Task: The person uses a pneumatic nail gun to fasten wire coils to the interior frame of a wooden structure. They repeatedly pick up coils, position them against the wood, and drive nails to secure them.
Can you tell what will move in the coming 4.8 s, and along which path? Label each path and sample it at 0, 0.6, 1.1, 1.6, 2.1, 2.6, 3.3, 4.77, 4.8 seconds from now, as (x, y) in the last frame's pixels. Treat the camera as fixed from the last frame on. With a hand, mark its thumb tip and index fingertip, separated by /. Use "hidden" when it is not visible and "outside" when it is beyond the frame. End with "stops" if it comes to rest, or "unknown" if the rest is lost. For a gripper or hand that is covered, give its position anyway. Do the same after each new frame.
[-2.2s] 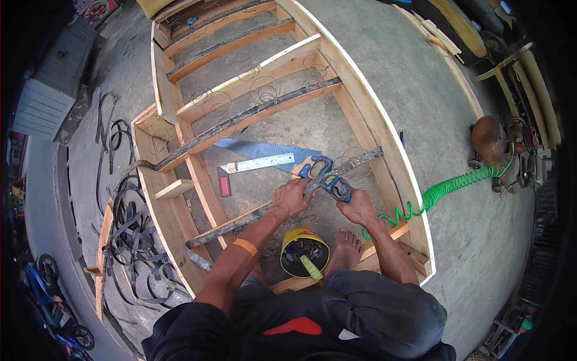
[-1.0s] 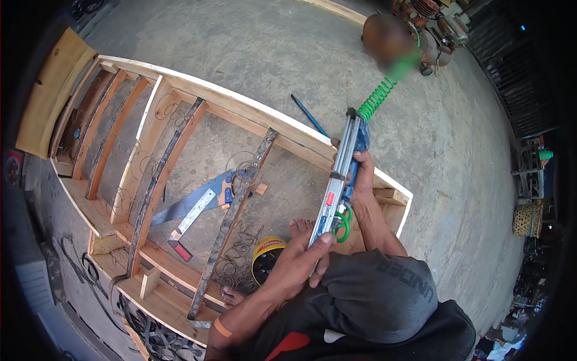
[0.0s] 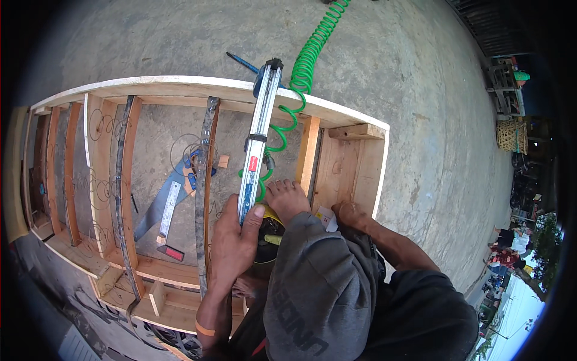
blue and silver pneumatic nail gun: (259, 132) (262, 135) (263, 136) (261, 138) (264, 137) (268, 138) (267, 124) (276, 125) (276, 125)
green coiled air hose: (304, 70) (299, 66) (297, 65) (301, 67) (301, 69) (304, 71) (298, 57) (295, 53) (295, 53)
small black and white nail box: (326, 218) (336, 166) (334, 174) (334, 174) (334, 174) (334, 173) (332, 172) (336, 173) (337, 172)
left hand: (260, 205)/(252, 206) (264, 209)/(252, 211) (268, 208)/(256, 209) (266, 210)/(254, 212) (269, 209)/(259, 212) (277, 210)/(263, 211) (287, 200)/(271, 197) (299, 197)/(277, 186) (299, 198)/(277, 186)
right hand: (338, 218)/(333, 210) (350, 149)/(349, 144) (353, 170)/(353, 163) (352, 176)/(354, 172) (349, 177)/(347, 175) (345, 179)/(345, 178) (339, 184)/(340, 177) (347, 181)/(344, 177) (347, 181)/(344, 177)

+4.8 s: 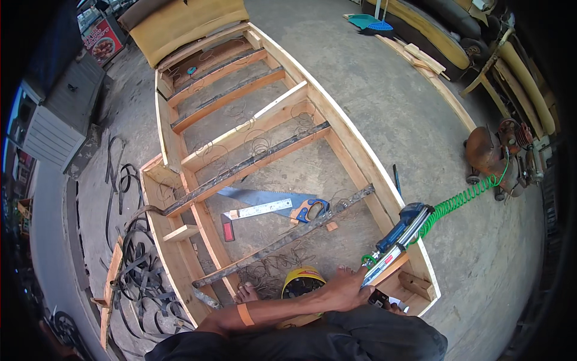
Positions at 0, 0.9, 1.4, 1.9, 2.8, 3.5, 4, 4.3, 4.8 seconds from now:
blue and silver pneumatic nail gun: (399, 238) (401, 239) (400, 239) (403, 237) (403, 237) (406, 239) (415, 244) (431, 242) (377, 235)
green coiled air hose: (443, 209) (445, 207) (445, 206) (447, 207) (446, 209) (449, 209) (460, 200) (442, 202) (430, 210)
silver strip of nails: hidden hidden hidden hidden (428, 287) (429, 228) hidden hidden hidden
left hand: (372, 288)/(362, 271) (371, 290)/(363, 273) (372, 288)/(364, 273) (372, 289)/(364, 272) (376, 287)/(367, 277) (380, 294)/(371, 281) (377, 294)/(379, 297) (374, 254)/(381, 262) (315, 225)/(309, 219)
right hand: (382, 313)/(383, 308) (384, 314)/(384, 309) (387, 314)/(387, 309) (392, 312)/(392, 307) (439, 295)/(442, 291) (426, 244)/(434, 234) (440, 234)/(417, 226) (464, 226)/(434, 198) (371, 245)/(370, 244)

